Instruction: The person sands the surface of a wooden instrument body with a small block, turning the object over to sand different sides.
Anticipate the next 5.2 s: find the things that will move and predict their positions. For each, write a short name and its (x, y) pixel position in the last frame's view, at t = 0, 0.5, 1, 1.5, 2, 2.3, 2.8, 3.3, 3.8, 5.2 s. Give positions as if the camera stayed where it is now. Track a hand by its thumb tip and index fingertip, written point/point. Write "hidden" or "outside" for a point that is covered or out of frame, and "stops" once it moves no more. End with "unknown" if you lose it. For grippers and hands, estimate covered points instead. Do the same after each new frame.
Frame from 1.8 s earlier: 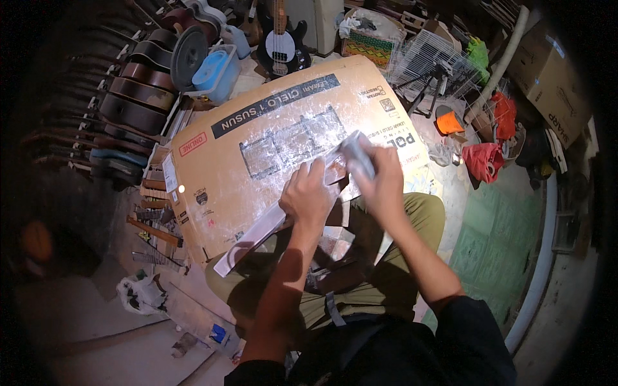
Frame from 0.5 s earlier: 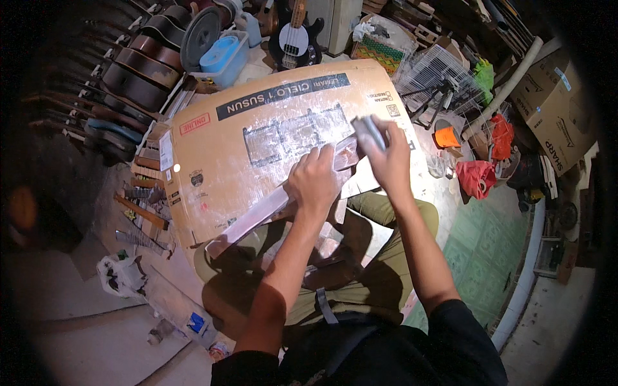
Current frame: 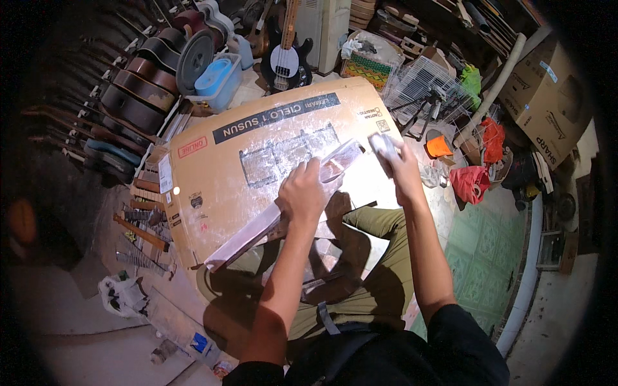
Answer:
wooden guitar neck: (280, 206) (279, 195) (298, 188) (289, 190) (289, 193) (289, 196) (292, 196) (284, 200) (279, 202) (285, 211)
small dark sanding block: (383, 152) (362, 224) (355, 229) (355, 227) (355, 227) (357, 226) (361, 213) (351, 199) (353, 199) (353, 160)
gray sandpaper piece: (383, 148) (363, 223) (356, 229) (356, 227) (356, 227) (357, 226) (361, 213) (351, 199) (353, 199) (352, 158)
left hand: (317, 173)/(315, 165) (326, 171)/(324, 151) (329, 161)/(327, 143) (322, 165)/(306, 163) (321, 167)/(311, 158) (319, 169)/(302, 167) (333, 186)/(334, 168) (344, 214)/(351, 178) (339, 197)/(350, 175) (322, 176)/(323, 174)
right hand: (380, 149)/(380, 139) (368, 217)/(359, 211) (365, 222)/(349, 222) (362, 222)/(350, 223) (363, 221)/(350, 222) (365, 221)/(351, 219) (373, 207)/(354, 202) (362, 193)/(341, 183) (366, 189)/(346, 181) (350, 173)/(352, 146)

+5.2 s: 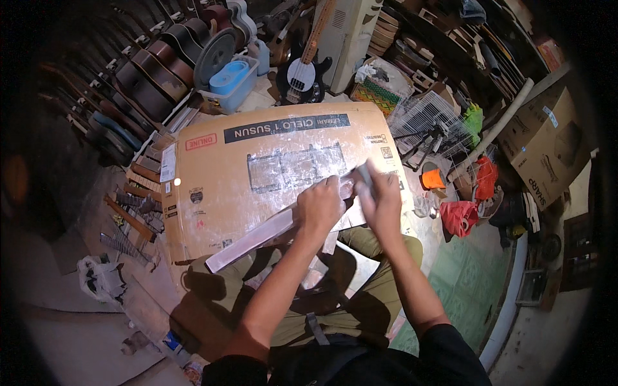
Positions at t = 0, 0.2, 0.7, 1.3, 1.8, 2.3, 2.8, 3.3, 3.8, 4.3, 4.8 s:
wooden guitar neck: (288, 219) (288, 220) (287, 217) (288, 213) (289, 215) (289, 212) (298, 201) (300, 200) (292, 202) (285, 205) (278, 208)
small dark sanding block: (362, 179) (349, 195) (344, 195) (357, 181) (356, 188) (372, 191) (355, 233) (349, 240) (353, 239) (331, 218) (333, 211)
gray sandpaper piece: (362, 178) (350, 192) (344, 192) (357, 179) (357, 186) (372, 191) (358, 233) (353, 240) (355, 239) (334, 215) (349, 201)
left hand: (329, 191)/(329, 188) (330, 193)/(330, 186) (328, 190)/(325, 185) (325, 190)/(321, 182) (321, 194)/(319, 187) (338, 196)/(318, 176) (335, 179)/(345, 160) (337, 178)/(338, 163) (322, 190)/(311, 163) (324, 195)/(303, 176) (325, 191)/(304, 179)
right hand: (358, 191)/(364, 166) (352, 200)/(359, 174) (348, 198)/(353, 174) (350, 194)/(357, 168) (352, 195)/(361, 171) (378, 184)/(370, 181) (368, 228)/(353, 225) (362, 236)/(347, 231) (363, 235)/(350, 230) (332, 215)/(339, 214) (353, 201)/(350, 200)

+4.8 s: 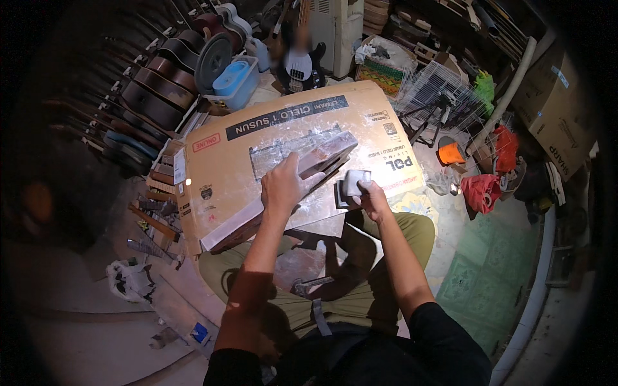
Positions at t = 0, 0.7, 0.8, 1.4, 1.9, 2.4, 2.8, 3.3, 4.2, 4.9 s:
wooden guitar neck: (275, 193) (283, 193) (281, 193) (283, 190) (283, 191) (285, 193) (286, 194) (288, 199) stops
gray sandpaper piece: (357, 182) (383, 195) (381, 196) (378, 216) (368, 216) (365, 219) (364, 213) (364, 159) (355, 172) (368, 160)
left hand: (320, 172)/(298, 162) (323, 177)/(305, 164) (321, 176)/(304, 164) (322, 176)/(299, 165) (322, 177)/(299, 166) (322, 179)/(300, 167) (321, 179)/(302, 168) (323, 183)/(309, 172) (310, 189)/(311, 178) (310, 186)/(308, 177)
right hand: (361, 181)/(359, 181) (391, 188)/(381, 175) (391, 190)/(380, 176) (390, 210)/(377, 200) (365, 218)/(360, 205) (363, 220)/(357, 208) (356, 223)/(357, 208) (367, 180)/(360, 157) (366, 185)/(357, 164) (370, 182)/(366, 152)

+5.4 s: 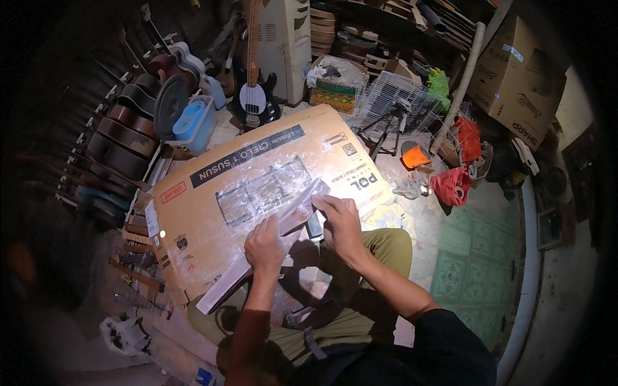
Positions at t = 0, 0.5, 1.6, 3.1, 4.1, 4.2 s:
gray sandpaper piece: (320, 205) (318, 205) (332, 189) (330, 192) (334, 197) (325, 204)

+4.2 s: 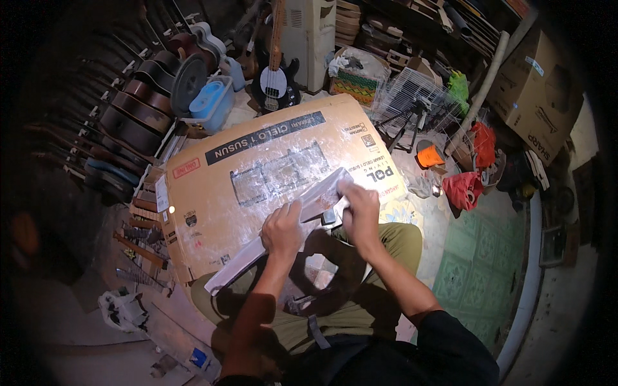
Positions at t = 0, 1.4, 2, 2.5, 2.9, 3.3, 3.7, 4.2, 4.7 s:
gray sandpaper piece: (343, 190) (346, 178) (331, 192) (325, 193) (341, 182) (341, 186) (324, 191) stops
left hand: (297, 213)/(298, 201) (297, 208)/(302, 198) (289, 208)/(293, 196) (290, 206)/(292, 196) (292, 208)/(294, 197) (292, 211)/(295, 202) (286, 205)/(289, 198) (287, 207)/(291, 196) (296, 206)/(291, 195)
right hand: (352, 208)/(340, 185) (356, 194)/(340, 172) (345, 214)/(328, 189) (338, 214)/(322, 193) (350, 202)/(338, 176) (350, 204)/(337, 181) (339, 211)/(322, 188) stops

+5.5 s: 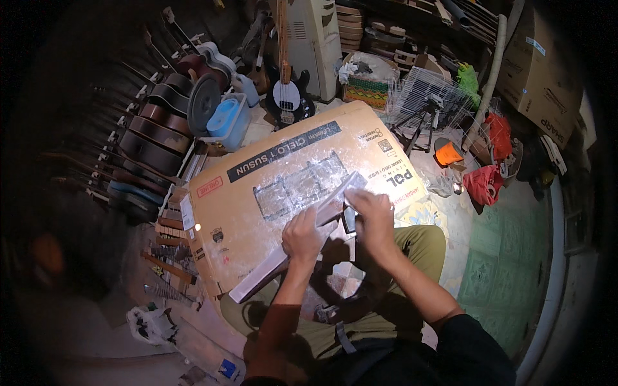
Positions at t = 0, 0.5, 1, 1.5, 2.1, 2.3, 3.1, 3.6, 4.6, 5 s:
gray sandpaper piece: (351, 197) (349, 191) (351, 193) (346, 195) (362, 183) (351, 190) (347, 192) (348, 190) (354, 177) (352, 192)
left hand: (324, 219)/(315, 208) (319, 217)/(314, 207) (313, 217)/(315, 206) (312, 215)/(312, 203) (327, 216)/(312, 206) (319, 214)/(310, 206) (302, 217)/(303, 208) (302, 216)/(303, 210) (310, 219)/(305, 212) (321, 216)/(305, 215)
right hand: (364, 214)/(348, 193) (362, 210)/(347, 190) (364, 213)/(349, 190) (365, 213)/(345, 192) (372, 201)/(358, 180) (364, 213)/(347, 191) (357, 210)/(346, 191) (360, 214)/(347, 190) (364, 192)/(352, 177) (361, 205)/(350, 188)

